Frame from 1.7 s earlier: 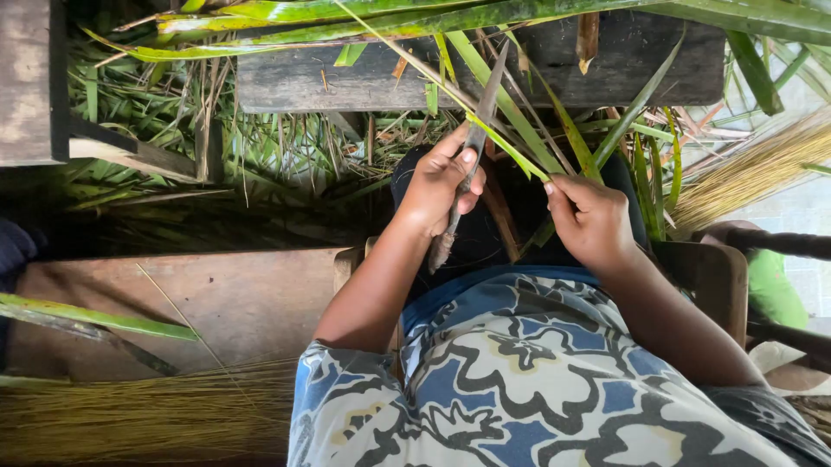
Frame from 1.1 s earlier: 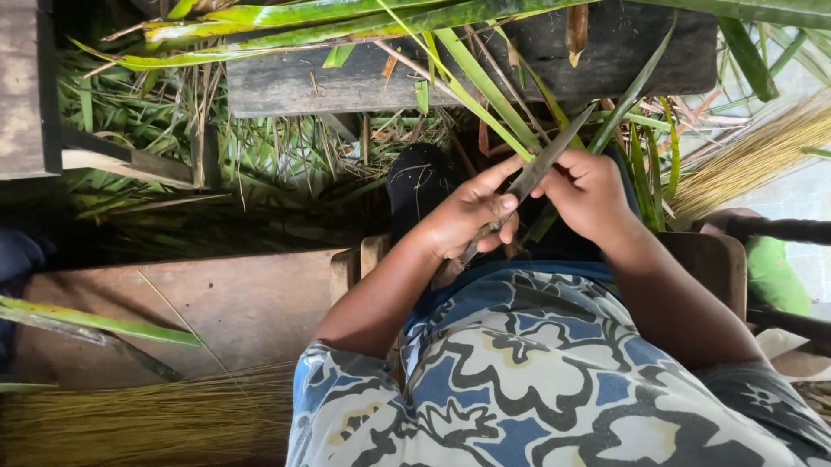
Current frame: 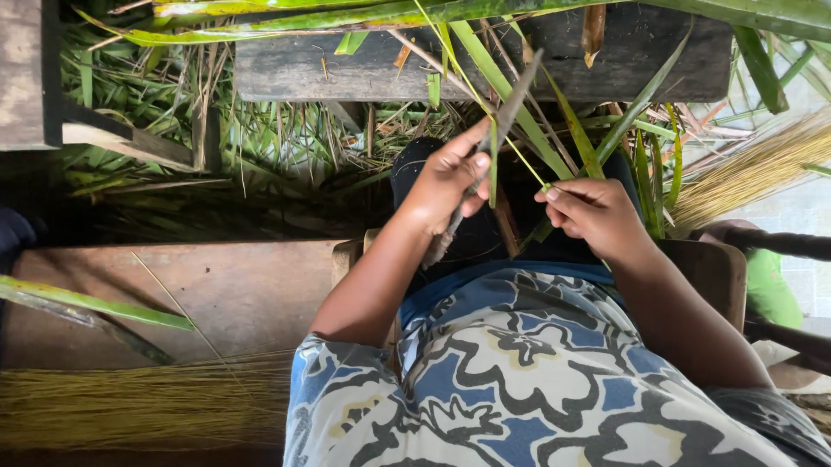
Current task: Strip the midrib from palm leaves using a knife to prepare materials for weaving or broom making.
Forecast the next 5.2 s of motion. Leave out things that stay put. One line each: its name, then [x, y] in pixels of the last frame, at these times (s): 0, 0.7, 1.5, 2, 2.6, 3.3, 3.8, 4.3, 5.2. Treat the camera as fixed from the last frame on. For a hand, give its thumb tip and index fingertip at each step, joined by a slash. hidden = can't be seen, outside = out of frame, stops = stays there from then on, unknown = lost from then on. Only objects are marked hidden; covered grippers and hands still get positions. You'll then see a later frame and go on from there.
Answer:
knife: [487, 153] [478, 150] [524, 186] [510, 165] [466, 141] [524, 190] [518, 173] [499, 160] [489, 160]
thin palm midrib: [474, 93] [456, 89] [448, 83] [466, 79] [478, 87] [468, 81] [474, 78] [442, 78] [432, 87]
left hand: [486, 158]/[489, 121] [479, 153]/[483, 115] [524, 191]/[538, 147] [509, 175]/[514, 137] [469, 145]/[466, 107] [520, 198]/[533, 155] [514, 185]/[523, 147] [497, 169]/[505, 136] [491, 165]/[495, 129]
right hand: [550, 196]/[541, 190] [548, 192]/[542, 178] [547, 168]/[541, 186] [537, 176]/[526, 166] [558, 184]/[543, 176] [549, 169]/[540, 177] [545, 184]/[537, 169] [546, 194]/[541, 177] [537, 179]/[538, 158]

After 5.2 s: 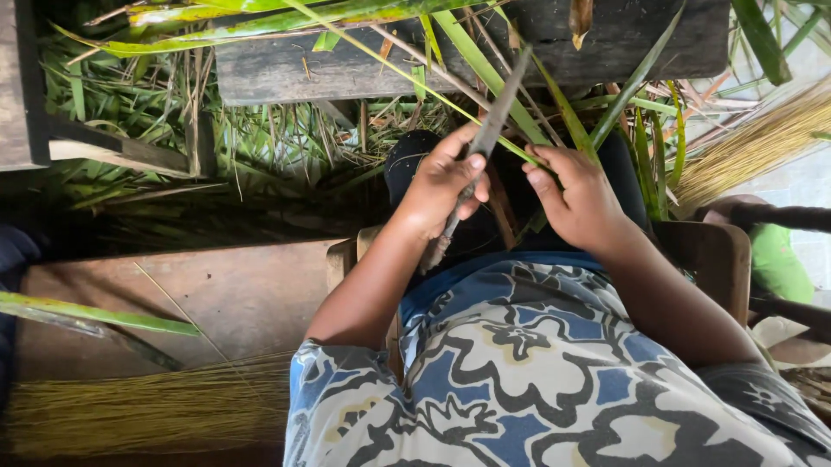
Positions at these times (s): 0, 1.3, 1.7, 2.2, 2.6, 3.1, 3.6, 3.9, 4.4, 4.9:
knife: [479, 153] [492, 161] [490, 162] [520, 190] [510, 177] [458, 138] [489, 160] [448, 140] [456, 143] [378, 158]
thin palm midrib: [415, 80] [440, 77] [456, 69] [460, 81] [469, 77] [457, 91] [463, 88] [442, 90] [411, 67] outside
left hand: [481, 158]/[484, 120] [491, 167]/[501, 141] [489, 168]/[495, 125] [511, 200]/[531, 160] [507, 185]/[519, 147] [459, 142]/[461, 103] [488, 168]/[496, 129] [450, 140]/[449, 100] [461, 147]/[455, 106] [343, 112]/[332, 89]
right hand: [529, 169]/[530, 148] [533, 180]/[526, 177] [551, 167]/[535, 180] [547, 174]/[563, 191] [541, 166]/[538, 189] [544, 185]/[544, 210] [547, 182]/[544, 209] [548, 200]/[548, 223] [550, 194]/[531, 167] [698, 132]/[693, 120]

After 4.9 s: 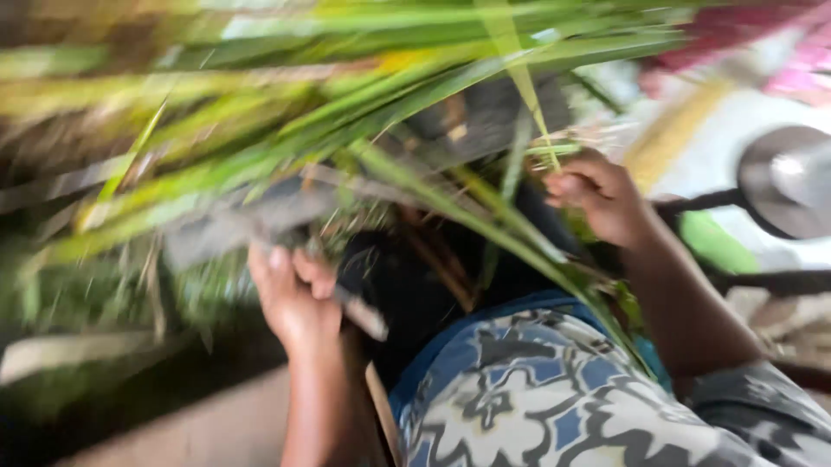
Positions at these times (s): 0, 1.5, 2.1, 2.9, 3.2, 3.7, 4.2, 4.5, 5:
knife: [318, 279] [445, 236] [424, 224] [446, 236] [419, 225] [445, 241] [447, 240] [445, 239] [373, 219]
thin palm midrib: [522, 78] [567, 290] [559, 296] [573, 260] [569, 269] [566, 287] [562, 275] [572, 267] [571, 256]
left hand: [276, 251]/[262, 237] [441, 233]/[448, 211] [421, 218]/[422, 195] [444, 238]/[447, 207] [419, 220]/[418, 193] [440, 245]/[454, 212] [444, 246]/[450, 212] [444, 243]/[447, 209] [370, 211]/[367, 185]
right hand: [562, 178]/[557, 170] [512, 260]/[515, 261] [509, 268]/[511, 269] [526, 246]/[532, 239] [522, 253]/[528, 248] [498, 251]/[502, 253] [509, 252]/[516, 252] [514, 248]/[521, 243] [522, 245]/[533, 241]

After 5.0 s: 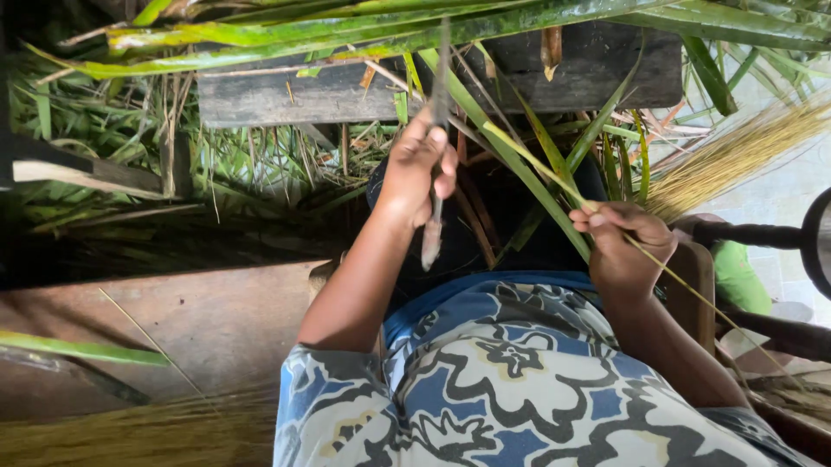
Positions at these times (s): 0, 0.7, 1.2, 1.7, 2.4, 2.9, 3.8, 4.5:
knife: [438, 140] [483, 178] [499, 192] [449, 160] [469, 167] [493, 168] [522, 192] [476, 161]
thin palm midrib: [636, 246] [622, 278] [625, 283] [634, 293] [545, 30] [446, 52] [491, 48] [439, 85]
left hand: [438, 130]/[441, 100] [488, 177]/[500, 141] [498, 194]/[515, 157] [456, 151]/[464, 116] [471, 156]/[479, 136] [496, 175]/[503, 135] [518, 204]/[534, 162] [475, 156]/[477, 118]
right hand: [585, 219]/[600, 218] [571, 224]/[568, 235] [569, 230]/[568, 239] [576, 242]/[573, 251] [574, 147]/[559, 140] [543, 189]/[538, 176] [525, 201]/[511, 219] [579, 193]/[567, 168]

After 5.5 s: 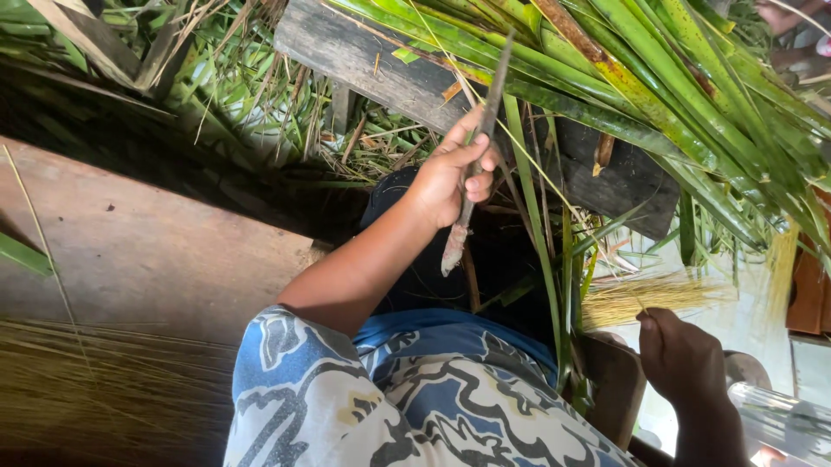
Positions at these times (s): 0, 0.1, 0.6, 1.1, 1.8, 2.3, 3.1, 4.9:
knife: [478, 153] [471, 146] [440, 127] [429, 121] [541, 265] [514, 244] [669, 276] [632, 245]
thin palm midrib: [526, 156] [527, 162] [541, 178] [548, 162] [563, 130] [695, 224] [764, 238] hidden
left hand: [485, 144]/[489, 106] [477, 137]/[480, 101] [445, 117]/[441, 79] [432, 104]/[423, 70] [547, 276]/[563, 236] [521, 253]/[529, 236] [673, 294]/[669, 296] [631, 259]/[626, 245]
right hand: [651, 324]/[644, 321] [653, 330]/[645, 333] [685, 346]/[687, 334] [793, 363]/[781, 353] [591, 229]/[610, 211] [663, 260]/[644, 243] [780, 315]/[761, 301] unknown

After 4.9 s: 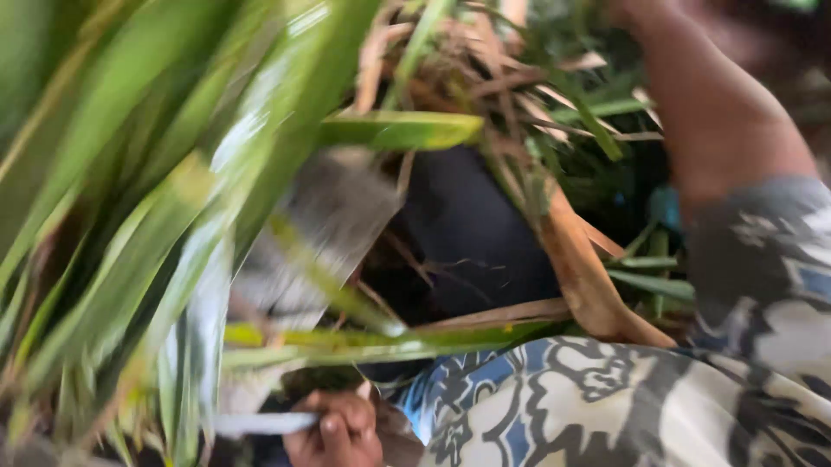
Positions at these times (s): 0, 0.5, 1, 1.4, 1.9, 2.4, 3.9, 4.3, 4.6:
knife: [312, 420] outside outside [305, 388] [338, 320] [299, 406] [268, 359] [226, 386] [263, 361]
green palm leaf with yellow-brown streak: [160, 334] [160, 334] [127, 326] [121, 424] outside outside [142, 350] [130, 347] [61, 385]
left hand: [331, 419]/[321, 398] outside/[276, 452] outside [301, 400]/[296, 366] [331, 328]/[328, 302] [302, 415]/[277, 383] [265, 367]/[239, 337] [221, 394]/[196, 363] [266, 365]/[224, 339]

